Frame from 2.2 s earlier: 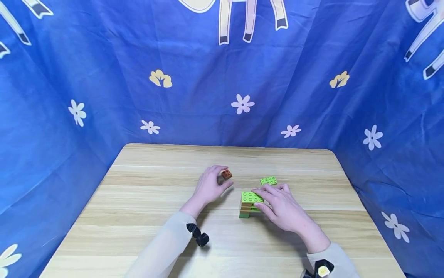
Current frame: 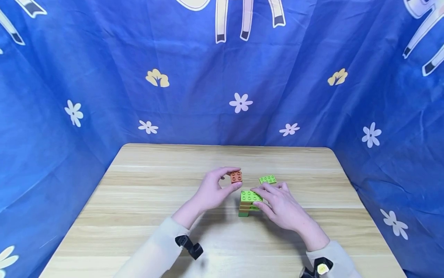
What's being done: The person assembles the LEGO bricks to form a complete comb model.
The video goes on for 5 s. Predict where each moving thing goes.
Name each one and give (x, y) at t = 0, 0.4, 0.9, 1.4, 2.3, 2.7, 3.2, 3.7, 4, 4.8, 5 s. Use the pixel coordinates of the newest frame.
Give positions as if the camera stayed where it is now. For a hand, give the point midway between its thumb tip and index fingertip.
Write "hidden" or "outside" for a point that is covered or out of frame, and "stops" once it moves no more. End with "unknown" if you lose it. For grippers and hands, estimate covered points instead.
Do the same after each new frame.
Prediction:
small brown square brick: (237, 177) (243, 186) (246, 191) stops
left hand: (229, 177) (238, 187) (240, 192) stops

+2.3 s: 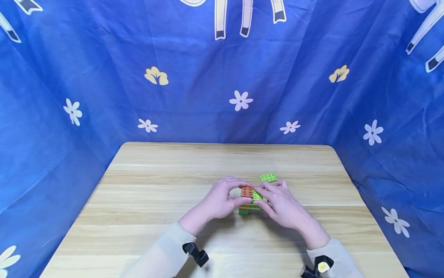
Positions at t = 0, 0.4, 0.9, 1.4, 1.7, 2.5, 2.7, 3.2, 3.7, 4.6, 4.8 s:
right hand: (240, 196) (241, 196) (241, 196) (241, 195) (240, 196) (241, 196) (241, 196) (255, 190) (263, 183) (260, 177) (259, 177)

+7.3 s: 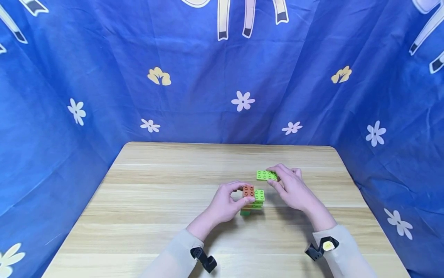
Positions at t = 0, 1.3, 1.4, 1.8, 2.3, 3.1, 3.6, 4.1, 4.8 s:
lime green flat brick: (267, 175) (254, 190) stops
right hand: (255, 177) (242, 191) stops

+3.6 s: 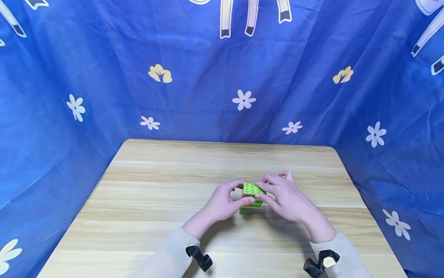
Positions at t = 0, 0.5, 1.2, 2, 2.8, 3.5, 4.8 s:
lime green flat brick: (255, 189) (254, 189) (255, 189) (255, 189) (254, 189) (255, 186) (254, 175)
green and brown brick comb model: (251, 204) (251, 203) (251, 203) (251, 203) (251, 203) (251, 201) (251, 193)
left hand: (242, 193) (242, 189) (242, 191) (242, 190) (242, 190) (241, 186) (240, 175)
right hand: (242, 192) (242, 191) (241, 192) (242, 192) (243, 191) (245, 188) (247, 183)

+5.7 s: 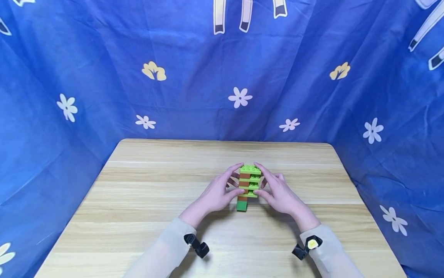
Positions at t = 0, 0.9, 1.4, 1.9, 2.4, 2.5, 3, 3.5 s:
small brown square brick: (244, 176) (243, 169) (242, 166) (242, 165) (240, 164) (240, 165) stops
lime green flat brick: (250, 170) (249, 164) (247, 162) (246, 161) (245, 160) (244, 161) stops
green and brown brick comb model: (248, 189) (246, 185) stops
left hand: (233, 178) (231, 173) (230, 170) (229, 169) (227, 169) stops
right hand: (243, 178) (242, 172) (242, 170) (241, 168) (240, 169) (239, 169) stops

